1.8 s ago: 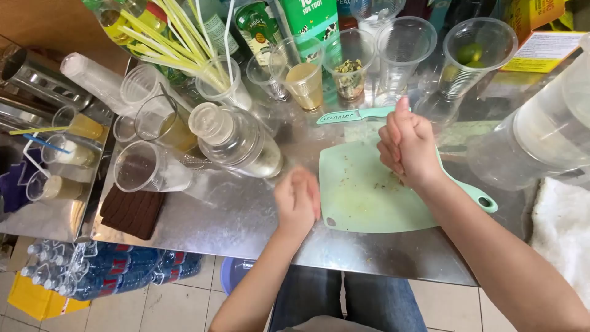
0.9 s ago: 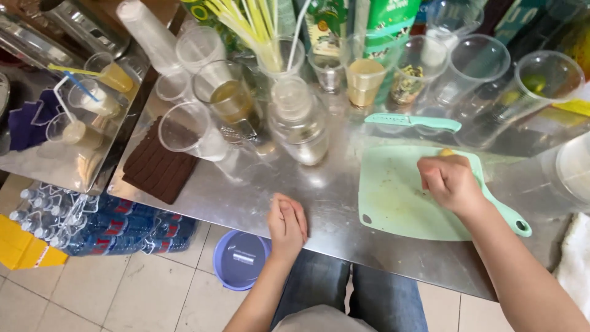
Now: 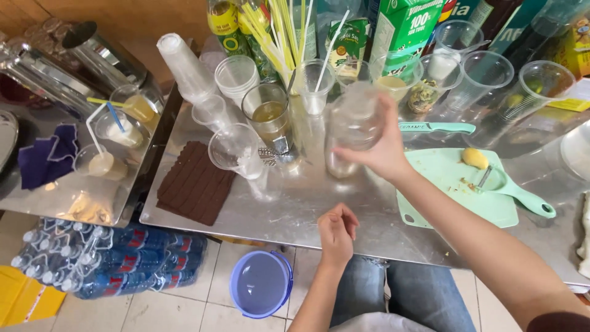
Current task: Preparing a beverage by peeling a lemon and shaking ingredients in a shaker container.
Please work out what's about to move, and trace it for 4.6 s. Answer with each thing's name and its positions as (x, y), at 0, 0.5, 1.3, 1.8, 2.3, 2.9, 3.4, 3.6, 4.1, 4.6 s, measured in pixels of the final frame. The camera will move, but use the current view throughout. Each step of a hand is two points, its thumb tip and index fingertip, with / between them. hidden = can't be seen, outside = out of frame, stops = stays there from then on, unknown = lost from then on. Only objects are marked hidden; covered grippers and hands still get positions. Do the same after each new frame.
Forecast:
clear plastic cocktail shaker: (354, 132) (517, 149) (517, 170) (460, 172) (372, 167) (369, 170) (369, 170) (368, 170) (363, 168) (363, 168)
small clear shaker cap: (360, 100) (431, 104) outside (534, 124) (379, 154) (377, 155) (378, 154) (377, 154) (370, 153) (369, 151)
left hand: (333, 213)/(359, 228) (330, 213)/(355, 227) (337, 202)/(353, 224) (384, 218)/(362, 184) (406, 193)/(356, 135) (400, 194)/(353, 140) (398, 192)/(355, 142) (396, 192)/(352, 142) (392, 192)/(344, 141) (393, 191)/(343, 141)
right hand: (336, 152)/(377, 95) outside/(544, 98) outside/(543, 122) (462, 183)/(521, 138) (371, 203)/(399, 133) (567, 142)/(499, 112) (571, 140)/(505, 112) (576, 142)/(507, 113) (407, 197)/(404, 162) (411, 196)/(411, 161)

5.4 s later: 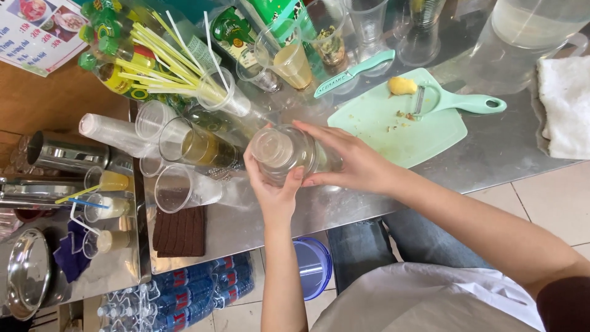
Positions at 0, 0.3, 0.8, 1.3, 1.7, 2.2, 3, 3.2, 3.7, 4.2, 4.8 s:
clear plastic cocktail shaker: (289, 156) (288, 153) (272, 153) (259, 163) (259, 172) (287, 187) (302, 203) (268, 181) (296, 206) (287, 183) (315, 184)
small clear shaker cap: (273, 148) (271, 144) (211, 143) (211, 154) hidden hidden (251, 154) (250, 156) (246, 160) (228, 154) (259, 145)
left hand: (305, 166)/(261, 133) (307, 169)/(256, 134) (245, 156)/(231, 143) (244, 179)/(269, 144) (230, 187)/(257, 144) (233, 190)/(276, 149) (239, 199)/(283, 157) (234, 194)/(266, 156) (239, 203)/(287, 164) (239, 188)/(255, 159) (270, 183)/(286, 155)
right hand: (303, 185)/(295, 122) (305, 187)/(297, 122) (421, 141)/(439, 105) (456, 125)/(461, 111) (460, 122)/(457, 116) (454, 124)/(450, 118) (431, 139)/(435, 113) (431, 140)/(437, 114) (435, 138)/(432, 121) (437, 136)/(435, 121) (438, 134)/(436, 121)

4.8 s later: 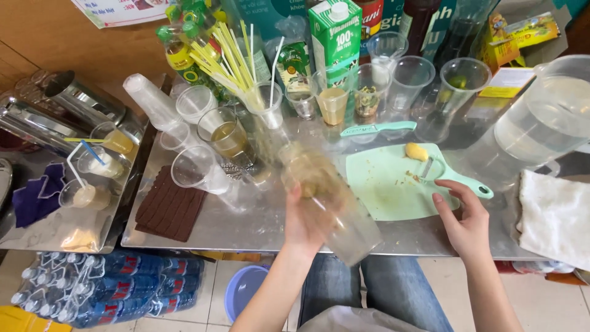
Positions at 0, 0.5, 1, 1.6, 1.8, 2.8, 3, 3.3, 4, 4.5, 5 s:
clear plastic cocktail shaker: (329, 203) (294, 181) (314, 198) (303, 182) (325, 203) (303, 164) stops
small clear shaker cap: (293, 154) (254, 153) (272, 150) (262, 148) (283, 151) (297, 149) (300, 150) stops
left hand: (300, 185)/(315, 170) (254, 167)/(281, 153) (279, 182)/(304, 167) (265, 167)/(285, 155) (286, 184)/(311, 165) (327, 181)/(277, 145) (325, 189)/(274, 147) (214, 192)/(240, 149) (190, 201)/(219, 155) (188, 204)/(225, 153) (261, 180)/(255, 151)

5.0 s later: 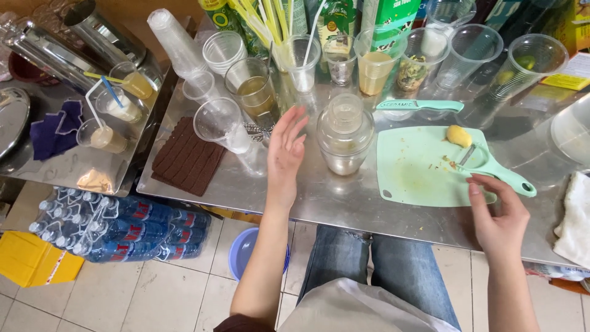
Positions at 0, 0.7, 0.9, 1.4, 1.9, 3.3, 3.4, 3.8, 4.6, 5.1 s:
clear plastic cocktail shaker: (346, 136) (336, 122) (333, 118) (354, 131) (351, 129) (353, 137) (354, 139) (355, 137) (345, 136) (347, 136)
small clear shaker cap: (347, 112) (323, 86) (319, 78) (358, 103) (353, 111) (359, 114) (358, 116) (374, 87) (362, 111) (354, 115)
left hand: (300, 142)/(294, 110) (343, 94)/(320, 69) (339, 80)/(312, 61) (369, 120)/(356, 95) (362, 130)/(344, 100) (372, 152)/(346, 101) (373, 154)/(349, 102) (373, 154)/(347, 104) (367, 159)/(342, 104) (359, 160)/(342, 104)
right hand: (475, 187)/(475, 178) (328, 154)/(356, 104) (326, 148)/(352, 102) (378, 109)/(363, 87) (371, 113)/(357, 97) (353, 130)/(347, 112) (353, 130)/(345, 112) (372, 92)/(349, 74) (366, 123)/(347, 95) (356, 126)/(340, 98)

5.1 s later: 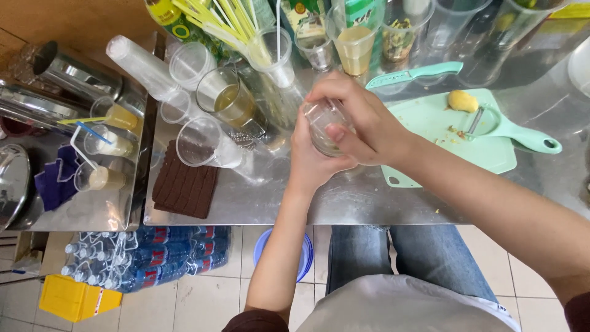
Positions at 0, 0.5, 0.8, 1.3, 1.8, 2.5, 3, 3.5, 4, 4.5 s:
clear plastic cocktail shaker: (332, 134) (338, 136) (335, 135) (363, 118) (363, 121) (533, 99) (523, 109) (501, 125) (553, 102) (507, 133)
small clear shaker cap: (325, 118) (334, 113) (329, 113) (363, 52) (352, 39) outside outside outside outside outside
left hand: (352, 154)/(321, 97) (362, 151)/(318, 92) (361, 160)/(307, 88) (379, 169)/(345, 119) (365, 164)/(354, 115) (298, 168)/(315, 153) (320, 168)/(322, 161) (319, 168)/(323, 163) (319, 171)/(325, 168) (320, 171)/(325, 169)
right hand: (331, 129)/(311, 99) (331, 132)/(303, 107) (327, 128)/(303, 107) (343, 150)/(400, 64) (364, 158)/(410, 69) outside/(507, 69) outside/(504, 75) (547, 119)/(485, 94) outside/(556, 58) (563, 155)/(476, 97)

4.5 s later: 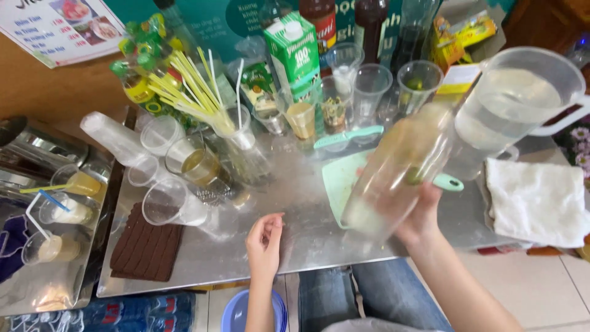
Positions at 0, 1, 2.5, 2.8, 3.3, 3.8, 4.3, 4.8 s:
clear plastic cocktail shaker: (399, 177) (396, 170) (389, 178) (400, 165) (406, 186) (400, 159) (393, 171) (415, 166)
small clear shaker cap: (437, 116) (429, 112) (423, 119) (427, 115) (438, 120) (443, 117) (447, 114) (452, 111)
right hand: (430, 189)/(379, 153) (432, 167)/(382, 138) (413, 178)/(378, 151) (439, 152)/(386, 135) (434, 197)/(388, 162) (437, 152)/(397, 134) (426, 165)/(381, 142) (448, 169)/(400, 139)

